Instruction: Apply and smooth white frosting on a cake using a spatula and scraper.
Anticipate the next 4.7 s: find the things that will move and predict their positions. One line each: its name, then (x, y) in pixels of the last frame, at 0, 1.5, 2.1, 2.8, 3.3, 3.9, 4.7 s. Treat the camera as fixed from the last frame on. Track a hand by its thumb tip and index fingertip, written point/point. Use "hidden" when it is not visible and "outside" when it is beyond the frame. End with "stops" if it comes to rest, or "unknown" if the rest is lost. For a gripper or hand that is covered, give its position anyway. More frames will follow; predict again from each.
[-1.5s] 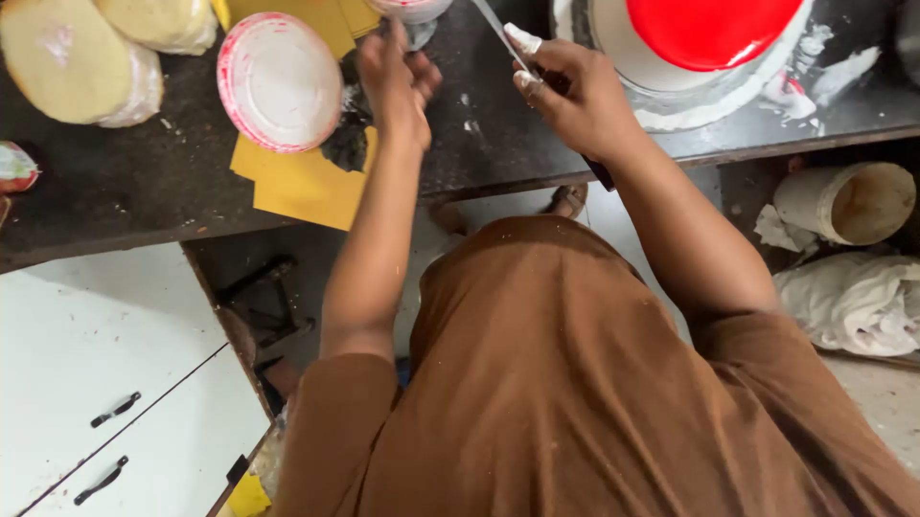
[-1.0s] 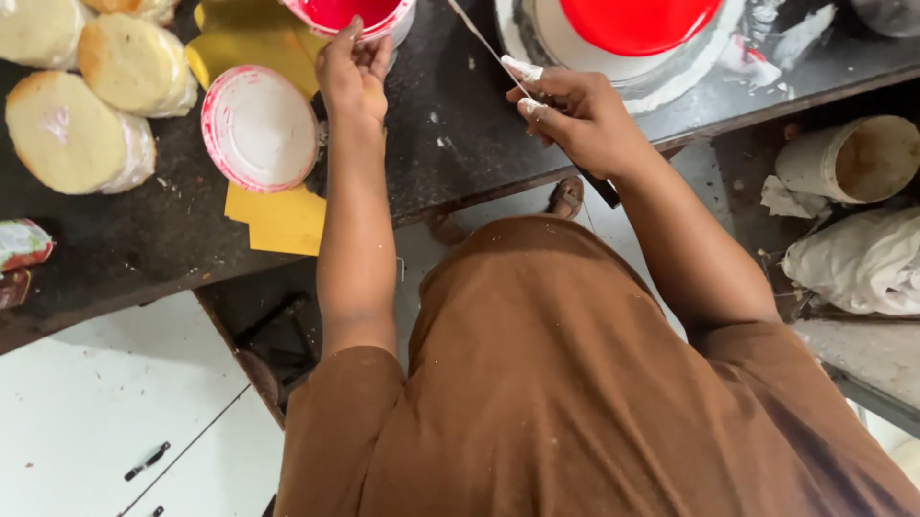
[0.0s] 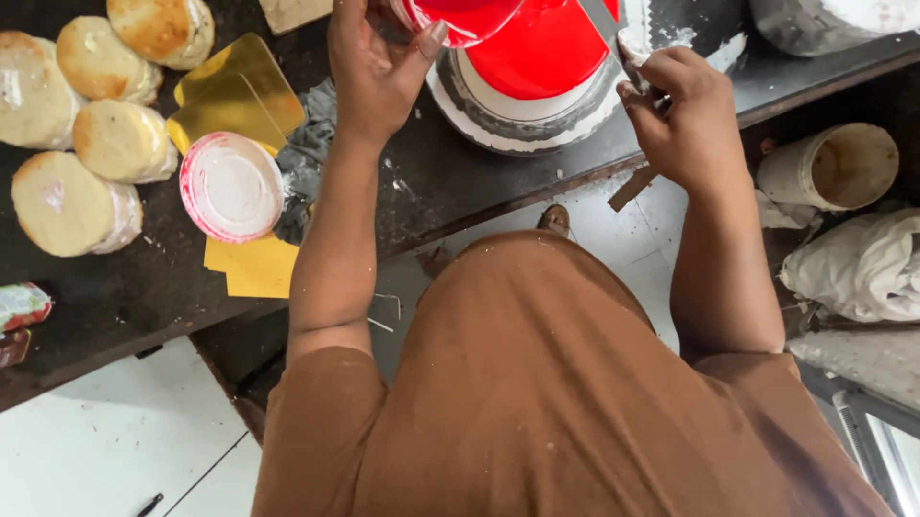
tub of red glaze: (457, 17) (392, 33) (326, 80) stops
black-handled icing spatula: (618, 49) (625, 66) (645, 57) (635, 76) stops
white cake with red glaze: (538, 50) (538, 50) (547, 57) (557, 53) stops
left hand: (438, 29)/outside (339, 7)/(312, 4) (445, 84)/(452, 82) (492, 154)/(483, 120) (483, 145)/(476, 112) (505, 144)/(505, 140) (485, 133)/(487, 134)
right hand: (621, 92)/(637, 83) (639, 113)/(649, 98) (661, 104)/(670, 93) (650, 117)/(660, 109) stops

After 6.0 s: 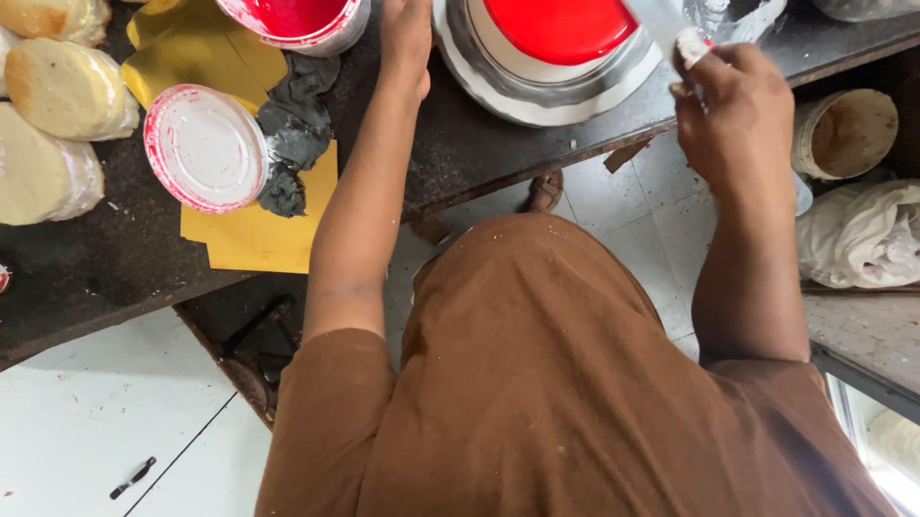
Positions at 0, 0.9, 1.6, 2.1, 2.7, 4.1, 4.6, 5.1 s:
black-handled icing spatula: (670, 36) (656, 38) (633, 38) (343, 48) (419, 119) (444, 107) stops
metal cake turntable: (553, 55) (563, 41) (566, 41) (540, 37) (540, 37) (584, 18) (542, 59) (542, 59)
white cake with red glaze: (561, 24) (576, 8) (579, 12) (511, 10) (511, 10) outside (548, 38) (548, 38)
serrated triangular scraper: hidden hidden hidden hidden hidden hidden outside (311, 134)
square gold cake board: (266, 230) (266, 230) (266, 230) (266, 230) (266, 230) (266, 230) (266, 230) (297, 229)
left hand: outside (488, 113)/(482, 80) (487, 120)/(486, 84) (367, 129)/(364, 97) (327, 130)/(329, 101) (515, 93)/(519, 102) (447, 139)/(443, 136) (313, 192)/(299, 178)
right hand: (687, 94)/(688, 68) (670, 97)/(677, 72) (645, 96)/(653, 72) (370, 87)/(391, 75) (444, 153)/(446, 132) outside outside (350, 145)/(335, 136)

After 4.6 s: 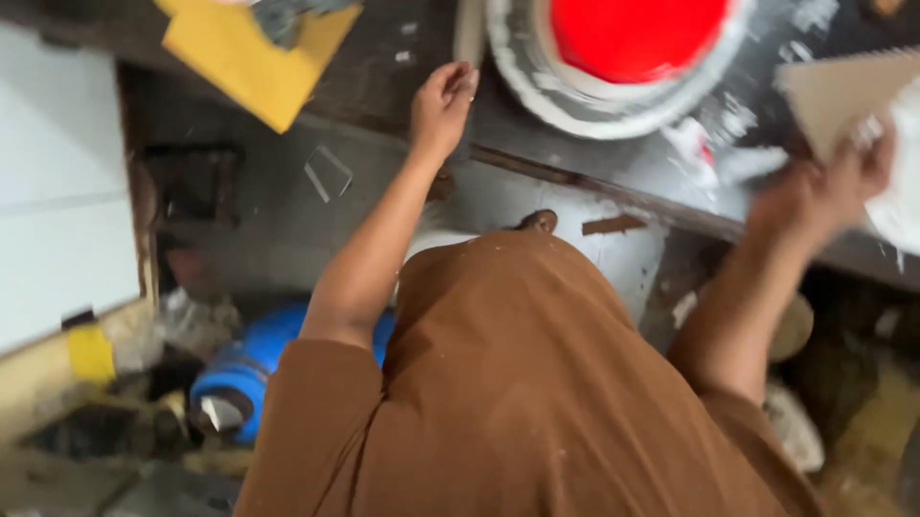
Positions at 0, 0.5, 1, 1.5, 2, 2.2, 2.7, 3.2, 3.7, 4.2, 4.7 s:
metal cake turntable: (615, 57) (615, 57) (615, 57) (615, 57) (595, 98) (605, 99) (610, 94) (606, 88) (605, 96) stops
white cake with red glaze: (632, 32) (632, 32) (632, 32) (632, 32) (606, 71) (622, 75) (627, 71) (624, 71) (623, 79) stops
serrated triangular scraper: (848, 98) outside (352, 58) (444, 155) (741, 169) (729, 149) (704, 141) (706, 145) (702, 150) stops
square gold cake board: (259, 65) (270, 37) (281, 53) (242, 15) stops
left hand: (467, 70)/(466, 67) (310, 12)/outside (303, 22)/outside (429, 9)/outside (516, 6)/(526, 9) (512, 69)/(520, 77) (551, 137)/(553, 140) (555, 140)/(559, 141) (556, 125)/(558, 132) (531, 88)/(532, 88) (553, 123)/(554, 133)
right hand: (848, 133)/(872, 118) outside (386, 87)/(364, 58) (484, 182)/(479, 160) (745, 203)/(740, 190) (728, 181)/(731, 167) (700, 177)/(697, 171) (690, 181)/(693, 171) stops

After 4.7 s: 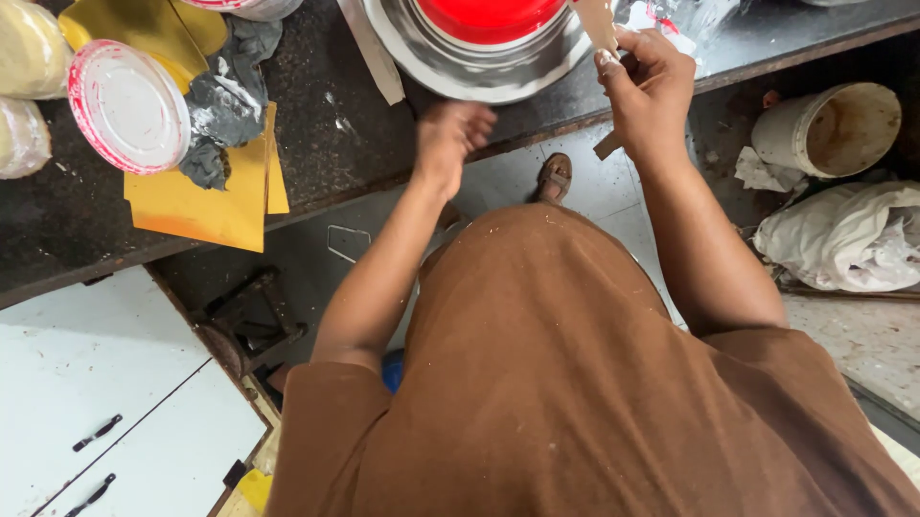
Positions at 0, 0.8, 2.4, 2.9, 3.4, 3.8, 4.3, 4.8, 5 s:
metal cake turntable: (482, 43) (484, 41) (499, 57) (499, 57) (496, 59) (477, 50) (478, 46) (482, 50) (486, 51)
white cake with red glaze: (490, 17) (494, 17) (502, 36) (502, 36) (501, 35) (486, 24) (485, 22) (491, 25) (494, 26)
serrated triangular scraper: (597, 22) (592, 24) (611, 40) (612, 39) (610, 39) (596, 28) (587, 28) stops
right hand: (601, 58)/(601, 40) (591, 66)/(594, 42) (607, 59)/(604, 43) (610, 60)/(609, 45) (606, 59)/(606, 38) (600, 59)/(599, 34) (589, 65)/(592, 39) stops

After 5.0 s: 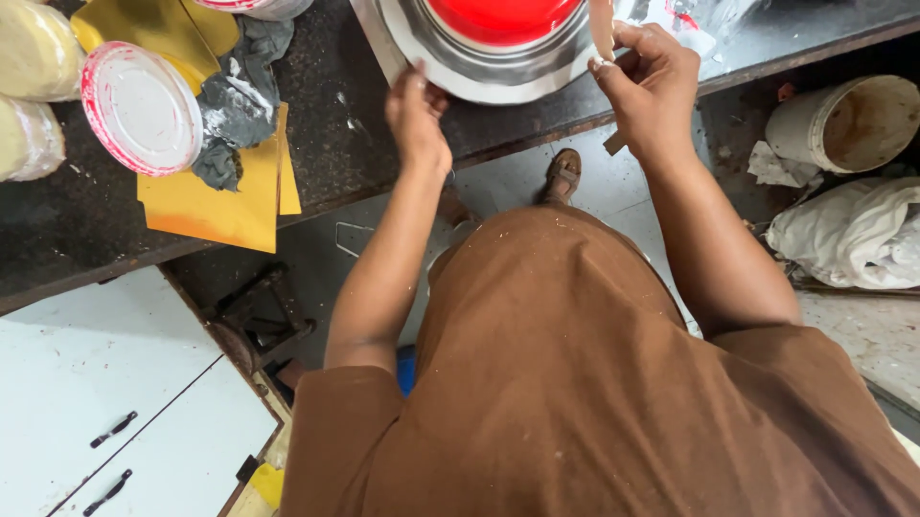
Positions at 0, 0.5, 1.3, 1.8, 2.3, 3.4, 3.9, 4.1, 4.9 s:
black-handled icing spatula: (390, 60) (390, 60) (390, 60) (390, 60) (390, 60) (390, 60) (407, 92) (411, 144) outside
metal cake turntable: (494, 43) (492, 35) (492, 35) (491, 40) (490, 39) outside stops
white cake with red glaze: (503, 17) (505, 10) (502, 11) (499, 16) (506, 16) outside stops
serrated triangular scraper: (602, 26) (607, 22) (601, 23) (600, 29) (609, 34) outside stops
square gold cake board: (213, 201) (213, 201) (213, 201) (213, 201) (213, 201) (153, 227) (5, 258) outside (252, 129)
left hand: (415, 69)/(418, 59) (462, 99)/(470, 114) (509, 110)/(511, 109) (516, 108)/(510, 116) (483, 95)/(484, 90) (217, 213)/(194, 245) (110, 282)/(100, 266) outside (260, 181)/(241, 154)
right hand: (594, 62)/(599, 33) (600, 62)/(603, 32) (596, 66)/(599, 36) (596, 64)/(599, 34) (610, 86)/(612, 68) (387, 163)/(373, 98) (398, 174)/(407, 149) (403, 210)/(413, 179) (664, 63)/(690, 2)

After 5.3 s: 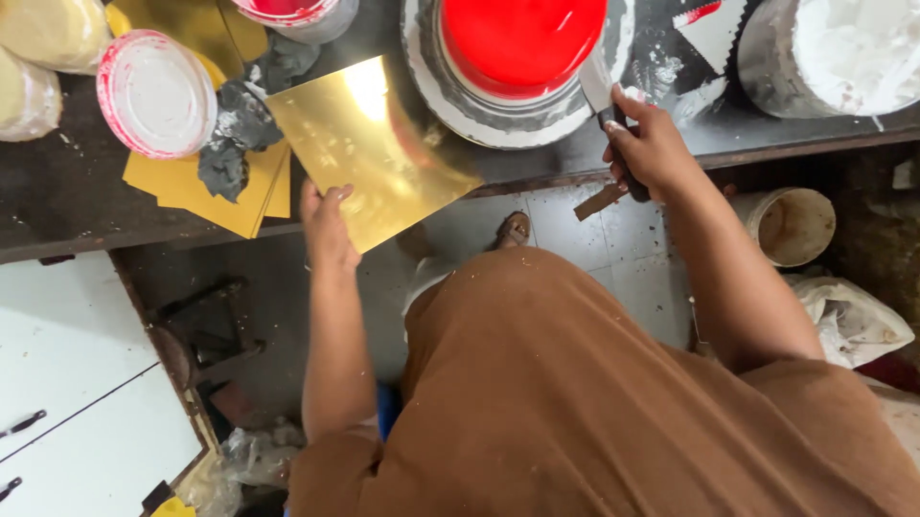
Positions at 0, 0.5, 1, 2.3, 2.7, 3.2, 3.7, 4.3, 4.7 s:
black-handled icing spatula: (599, 95) (585, 113) (528, 166) (475, 230) (623, 231) (823, 233) (814, 160) (745, 197) (777, 141)
white cake with red glaze: (520, 40) (540, 47) (441, 107) (329, 189) (339, 166) (661, 93) outside outside outside
square gold cake board: (369, 151) (403, 129) (398, 166) (336, 207) (264, 191) (638, 142) outside outside outside
left hand: (346, 189)/(334, 167) (385, 159)/(379, 130) (351, 154)/(379, 134) (280, 225)/(298, 211) (215, 193)/(255, 163) (543, 78)/(575, 72) outside outside outside
right hand: (609, 128)/(612, 86) (598, 144)/(594, 101) (547, 194)/(531, 153) (466, 264)/(479, 240) unknown

